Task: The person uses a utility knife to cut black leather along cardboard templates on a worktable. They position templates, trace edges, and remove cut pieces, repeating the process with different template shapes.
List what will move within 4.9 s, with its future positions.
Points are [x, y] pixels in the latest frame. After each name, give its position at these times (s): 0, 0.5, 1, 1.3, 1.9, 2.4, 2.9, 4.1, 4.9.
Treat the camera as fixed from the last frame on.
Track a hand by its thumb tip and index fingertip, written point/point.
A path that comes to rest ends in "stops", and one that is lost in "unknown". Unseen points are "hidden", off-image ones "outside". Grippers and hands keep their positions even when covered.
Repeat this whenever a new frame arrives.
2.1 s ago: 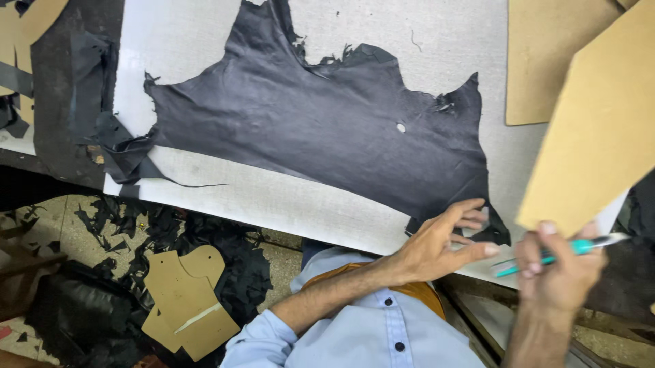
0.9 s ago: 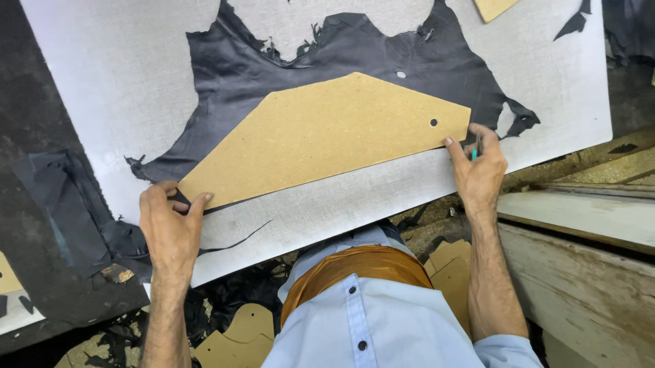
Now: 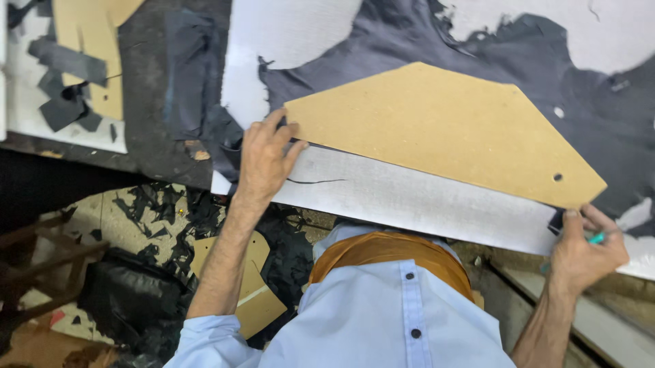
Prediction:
long trapezoid cardboard template: [450, 131] [434, 125] [420, 129] [424, 129] [432, 124] [439, 125] [444, 122] [424, 119] [417, 127]
teal-handled utility knife: [596, 238] [575, 235] [565, 233] [561, 236] [556, 234] [563, 233] [340, 158] [434, 187] [601, 245]
left hand: [304, 145]/[294, 126] [289, 140]/[278, 122] [276, 136]/[270, 120] [272, 134]/[267, 119] [272, 133]/[267, 118] [277, 134]/[275, 116] [341, 114]/[365, 111] [437, 149]/[511, 159] [441, 153]/[509, 162]
right hand: [571, 216]/[580, 212] [560, 216]/[574, 203] [554, 216]/[568, 202] [554, 217]/[568, 201] [549, 218]/[562, 200] [551, 222]/[580, 215] [348, 170]/[338, 152] [393, 186]/[392, 175] [580, 233]/[601, 226]

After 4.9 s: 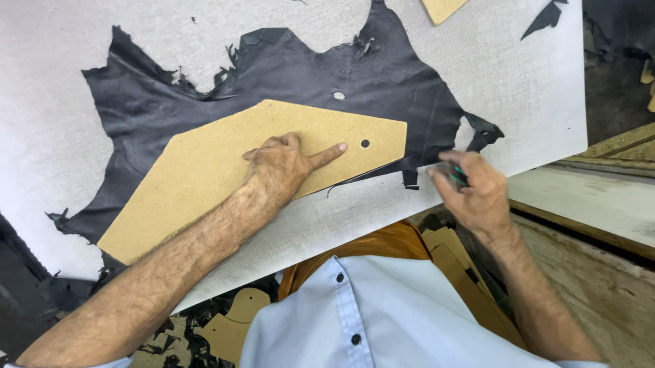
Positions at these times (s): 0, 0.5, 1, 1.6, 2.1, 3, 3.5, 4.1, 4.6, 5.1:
long trapezoid cardboard template: [246, 172] [252, 165] [252, 164] [250, 164] [250, 166] [240, 176] [187, 195] [244, 169] [285, 141] [243, 169]
teal-handled utility knife: [452, 175] [460, 191] [424, 164] [426, 157] [425, 160] [93, 199] [212, 191] [391, 162] [391, 160] [383, 166]
left hand: [286, 175]/[343, 149] [292, 167]/[334, 138] [167, 251]/[153, 238] [163, 254]/[151, 245] [168, 251]/[155, 244] [255, 199]/[206, 191] [206, 232]/[163, 226] [143, 257]/[130, 252] [146, 265]/[131, 261] [145, 256]/[132, 254]
right hand: [433, 173]/[444, 157] [441, 181]/[448, 178] [408, 155]/[405, 135] [408, 156]/[407, 139] [408, 159]/[407, 139] [139, 236]/[118, 249] [206, 189]/[185, 180] [373, 155]/[369, 140] [371, 152]/[368, 136] [363, 166]/[361, 141]

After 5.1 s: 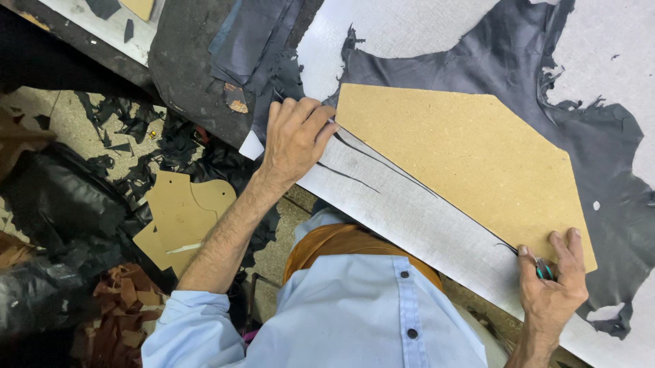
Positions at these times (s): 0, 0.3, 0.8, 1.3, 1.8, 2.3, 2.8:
teal-handled utility knife: [543, 269] [543, 269] [539, 269] [562, 287] [570, 297] [577, 300] [479, 149]
left hand: [335, 127]/[331, 116] [338, 124]/[335, 115] [335, 126]/[332, 114] [314, 124]/[311, 110] [317, 118]/[316, 104] [325, 120]/[325, 108] [425, 167]/[405, 122]
right hand: [524, 251]/[550, 239] [524, 251]/[550, 239] [519, 249]/[551, 237] [547, 267]/[574, 256] [545, 280]/[575, 272] [559, 289]/[594, 281] [478, 160]/[477, 143]

